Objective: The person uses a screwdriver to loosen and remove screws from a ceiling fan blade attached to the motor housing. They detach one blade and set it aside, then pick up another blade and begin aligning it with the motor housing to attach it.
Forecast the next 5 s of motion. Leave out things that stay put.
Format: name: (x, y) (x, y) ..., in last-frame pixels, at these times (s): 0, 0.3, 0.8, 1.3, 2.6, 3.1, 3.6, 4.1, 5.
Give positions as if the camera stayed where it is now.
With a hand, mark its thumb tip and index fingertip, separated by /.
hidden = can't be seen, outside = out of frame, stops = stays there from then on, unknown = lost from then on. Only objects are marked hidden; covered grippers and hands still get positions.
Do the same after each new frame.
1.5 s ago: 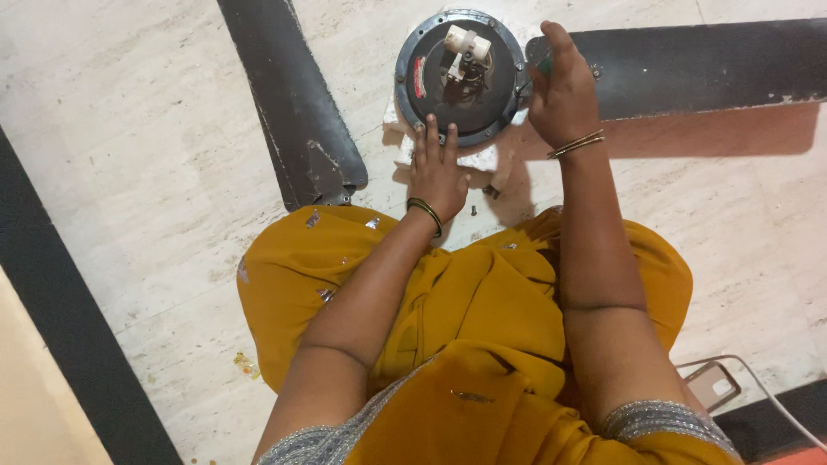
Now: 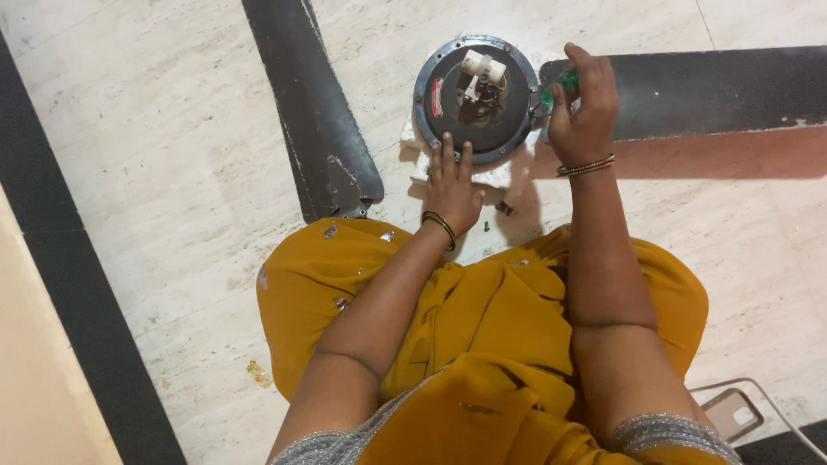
right hand: (559, 82)/(566, 53) (574, 87)/(562, 69) (566, 72)/(571, 57) (576, 86)/(561, 74) (573, 79)/(565, 61) (559, 87)/(559, 75) (571, 90)/(564, 73) (571, 83)/(564, 69) (567, 80)/(565, 69)

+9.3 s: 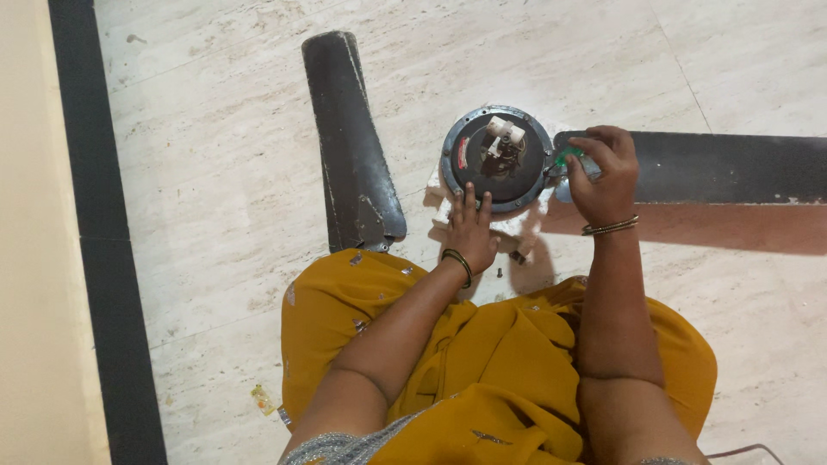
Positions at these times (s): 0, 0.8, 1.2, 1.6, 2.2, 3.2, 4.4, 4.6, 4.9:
right hand: (573, 155)/(573, 143) (570, 151)/(574, 145) (583, 157)/(574, 137) (580, 151)/(581, 137) (573, 149)/(576, 140) (584, 150)/(582, 137) (589, 152)/(576, 140) (570, 153)/(575, 140) (585, 153)/(580, 135)

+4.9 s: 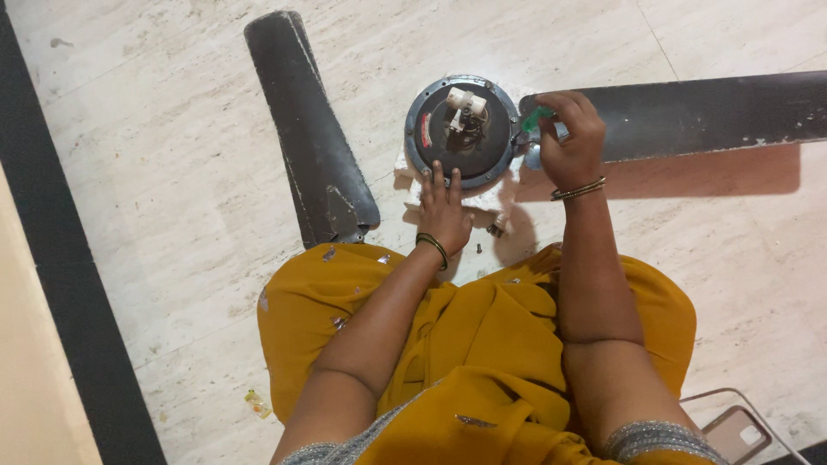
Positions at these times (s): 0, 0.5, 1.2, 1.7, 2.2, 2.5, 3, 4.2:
right hand: (546, 119)/(540, 101) (545, 120)/(534, 107) (533, 124)/(538, 122) (516, 135)/(517, 136) (516, 140)/(523, 130) (517, 137)/(514, 134) (516, 137)/(515, 134) (470, 220)/(471, 212)

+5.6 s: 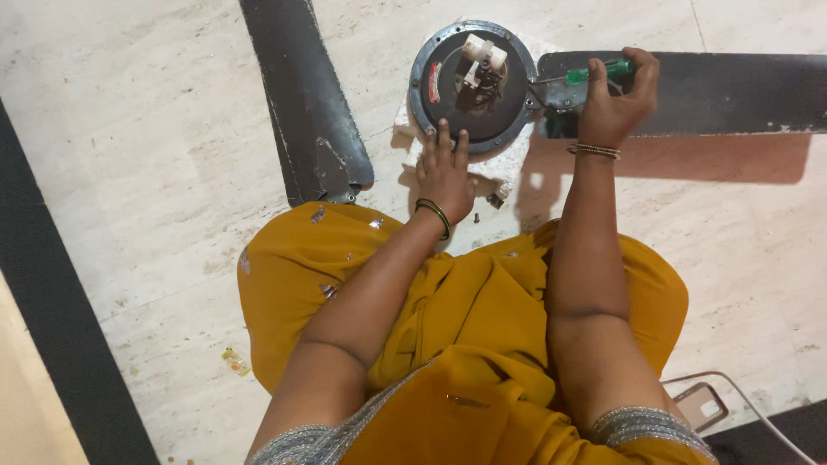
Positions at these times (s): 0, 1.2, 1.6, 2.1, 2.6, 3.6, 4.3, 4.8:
green-handled screwdriver: (588, 74) (570, 62) (566, 63) (563, 65) (566, 68) (560, 72) stops
right hand: (592, 60)/(621, 52) (574, 56)/(583, 34) (573, 66)/(567, 46) (563, 55)/(578, 35) (573, 44)/(584, 46) (569, 49)/(577, 56) (540, 76)/(571, 55) (559, 63)/(576, 59)

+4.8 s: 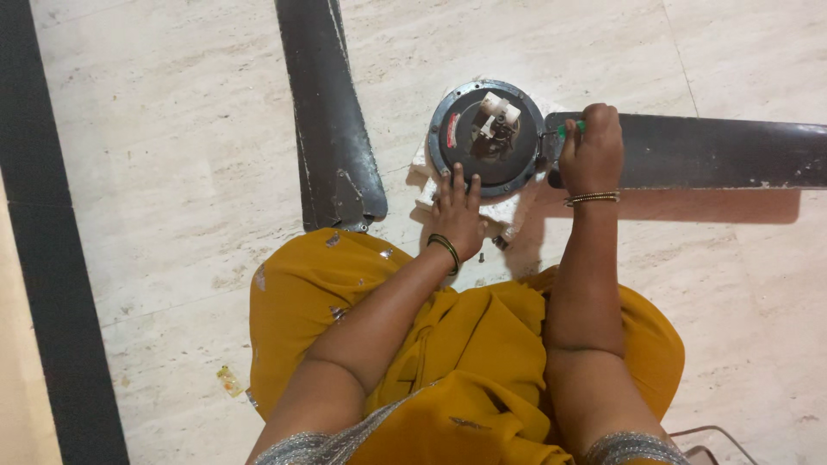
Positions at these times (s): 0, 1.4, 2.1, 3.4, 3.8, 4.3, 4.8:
right hand: (569, 121)/(585, 119) (566, 124)/(581, 121) (550, 132)/(575, 117) (540, 132)/(578, 116) (576, 116)/(585, 125) (563, 123)/(575, 113) (576, 140)/(566, 132)

